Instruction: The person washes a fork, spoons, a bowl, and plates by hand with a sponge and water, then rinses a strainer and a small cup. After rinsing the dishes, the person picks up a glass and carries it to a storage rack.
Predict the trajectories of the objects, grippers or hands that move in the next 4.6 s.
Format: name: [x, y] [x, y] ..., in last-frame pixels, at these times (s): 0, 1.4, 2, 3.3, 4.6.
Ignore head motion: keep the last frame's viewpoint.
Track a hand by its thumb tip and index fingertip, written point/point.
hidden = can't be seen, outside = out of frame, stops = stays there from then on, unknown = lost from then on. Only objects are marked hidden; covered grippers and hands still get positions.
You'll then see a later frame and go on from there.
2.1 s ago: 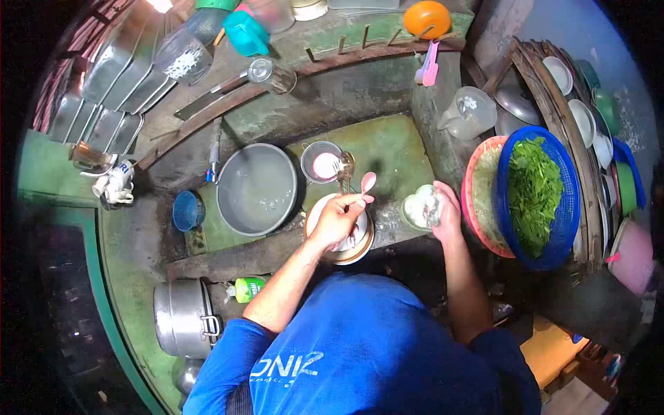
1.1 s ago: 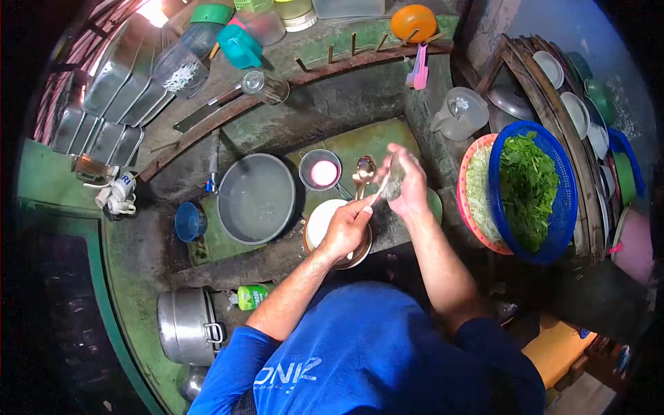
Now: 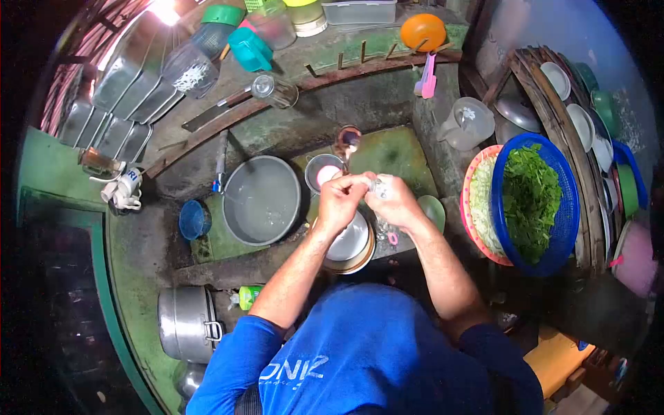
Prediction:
bunch of spoons and fork: [349, 161] [334, 185] [240, 217] [243, 196] [239, 200]
soapy dark sponge: [380, 189] [356, 188] hidden [425, 223] [425, 223]
left hand: [366, 180]/[369, 177] [341, 203]/[342, 192] [242, 215]/[245, 209] [239, 188]/[236, 183] [237, 191]/[245, 184]
right hand: [364, 192]/[367, 192] [342, 169]/[341, 167] [357, 199]/[363, 188] [239, 187]/[243, 178] [235, 197]/[238, 190]

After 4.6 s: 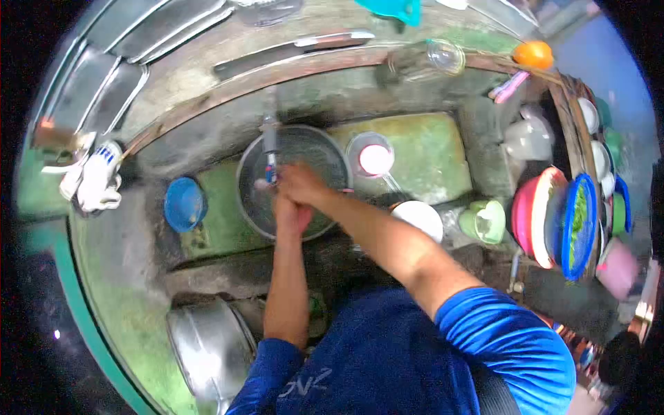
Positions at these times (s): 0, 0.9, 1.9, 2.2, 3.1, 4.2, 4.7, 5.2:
bunch of spoons and fork: [285, 189] [325, 199] [546, 139] hidden hidden hidden hidden hidden
small pink cup: [376, 160] [376, 160] [376, 160] [376, 160] [375, 160] [303, 180] [292, 180] [270, 179]
left hand: [286, 177]/[296, 167] [326, 180]/[322, 174] [551, 129]/[548, 130] [552, 141]/[539, 121] [379, 172]/[378, 170] [305, 201]/[301, 195] [297, 183]/[295, 175] [281, 192]/[284, 186]
right hand: [279, 184]/[279, 173] [345, 216]/[337, 185] [509, 265]/[509, 254] [506, 265]/[504, 256] [490, 279]/[490, 283] [470, 292]/[471, 292] [458, 273]/[459, 274] [459, 267]/[459, 267]

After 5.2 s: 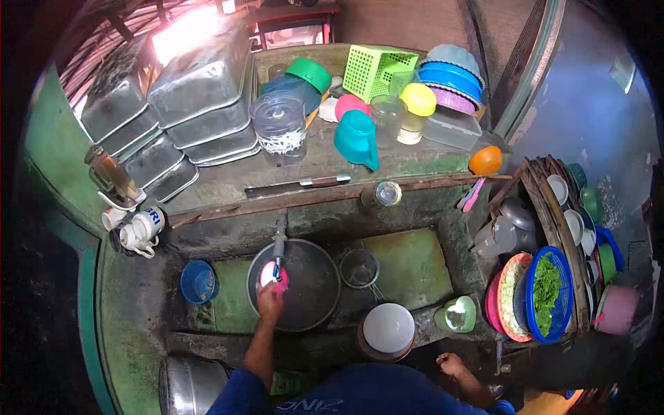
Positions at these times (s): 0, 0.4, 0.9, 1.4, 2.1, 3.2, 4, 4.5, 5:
small pink cup: [275, 277] [305, 295] [339, 91] [322, 123] stops
metal mesh strainer: [359, 269] [359, 269] [359, 269] [359, 269] [361, 264] [275, 296] [236, 303] [229, 301] [228, 302]
left hand: [283, 287]/[285, 283] [296, 290]/[302, 284] [347, 95]/[333, 65] [371, 77]/[366, 60] [371, 283]/[364, 280] [271, 330]/[263, 322] [233, 315]/[238, 317] [231, 317]/[232, 313] [227, 313]/[227, 311]
right hand: [437, 357]/[438, 357] [438, 359]/[439, 360] [435, 368]/[435, 369] [439, 383]/[438, 384] [461, 398]/[460, 400] [399, 310]/[397, 303] [248, 278]/[246, 284] [248, 282]/[244, 286] [256, 284]/[251, 289]

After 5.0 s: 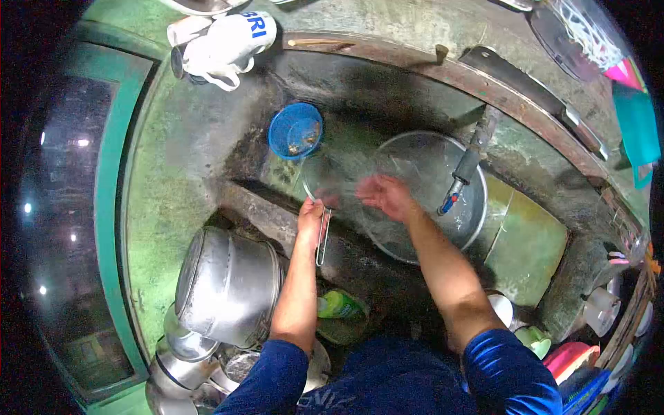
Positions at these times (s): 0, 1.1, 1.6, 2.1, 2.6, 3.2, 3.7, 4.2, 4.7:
metal mesh strainer: [330, 182] [342, 184] [425, 204] [425, 202] [426, 201] [507, 261] [562, 307] hidden hidden
left hand: [320, 195]/[321, 193] [342, 220]/[343, 211] [416, 212]/[423, 199] [403, 195]/[435, 187] [432, 182]/[435, 180] [435, 241]/[435, 236] [473, 298]/[456, 308] [441, 311]/[426, 316] [435, 304]/[427, 304]
right hand: [383, 176]/[371, 179] [392, 183]/[380, 184] [421, 203]/[425, 175] [432, 181]/[429, 173] [436, 236]/[438, 225] [503, 329]/[506, 323] [533, 382]/[533, 373] unknown

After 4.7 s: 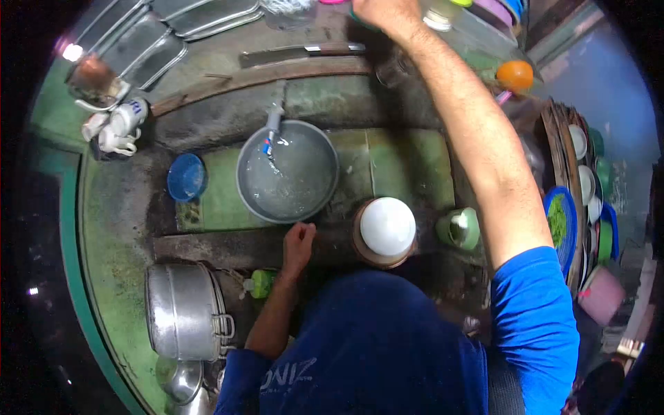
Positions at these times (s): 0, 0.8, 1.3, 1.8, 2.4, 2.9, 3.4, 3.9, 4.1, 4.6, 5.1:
white bowl: [387, 226] [392, 227] [318, 188] [302, 176] [289, 162] [295, 168] [283, 163] [479, 178] [580, 213] [587, 152] [576, 136]
left hand: [313, 224]/[311, 229] [377, 229]/[369, 219] [305, 198]/[301, 184] [293, 187]/[290, 182] [277, 171]/[271, 163] [278, 179]/[273, 163] [274, 181]/[287, 160] [479, 193]/[501, 186] [584, 227]/[597, 230] [515, 202]/[535, 182] [326, 293]/[318, 278]
right hand: outside [410, 220]/[422, 208] [364, 189]/[366, 174] [437, 243]/[440, 235] [408, 225]/[410, 216] [403, 224]/[405, 216] [447, 248]/[448, 241] [547, 247]/[561, 220] [589, 229]/[609, 207] [589, 174]/[596, 169] [583, 145]/[590, 145]

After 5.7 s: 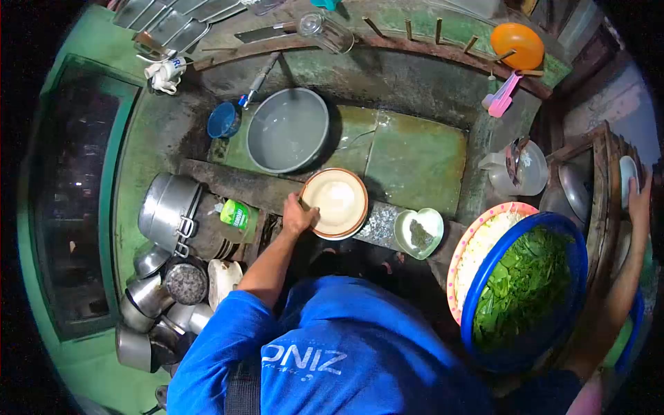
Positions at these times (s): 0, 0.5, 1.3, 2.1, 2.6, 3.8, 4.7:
cream plate with brown rim: [334, 201] [335, 210] [292, 140] [315, 152] [315, 153] [278, 125] [240, 117]
stacked cream and white plates: [334, 207] [333, 212] [290, 142] [314, 153] [315, 155] [267, 145] [208, 154]
left hand: [315, 205]/[296, 192] [314, 204]/[310, 189] [268, 138]/[261, 124] [285, 148]/[286, 147] [289, 146]/[288, 144] [252, 149]/[257, 142] [205, 172]/[208, 170]
right hand: [637, 175]/[642, 167] [371, 271]/[386, 252] [302, 134]/[313, 125] [336, 136]/[333, 140] [327, 139]/[326, 143] [281, 107]/[289, 100] [241, 123]/[239, 119]

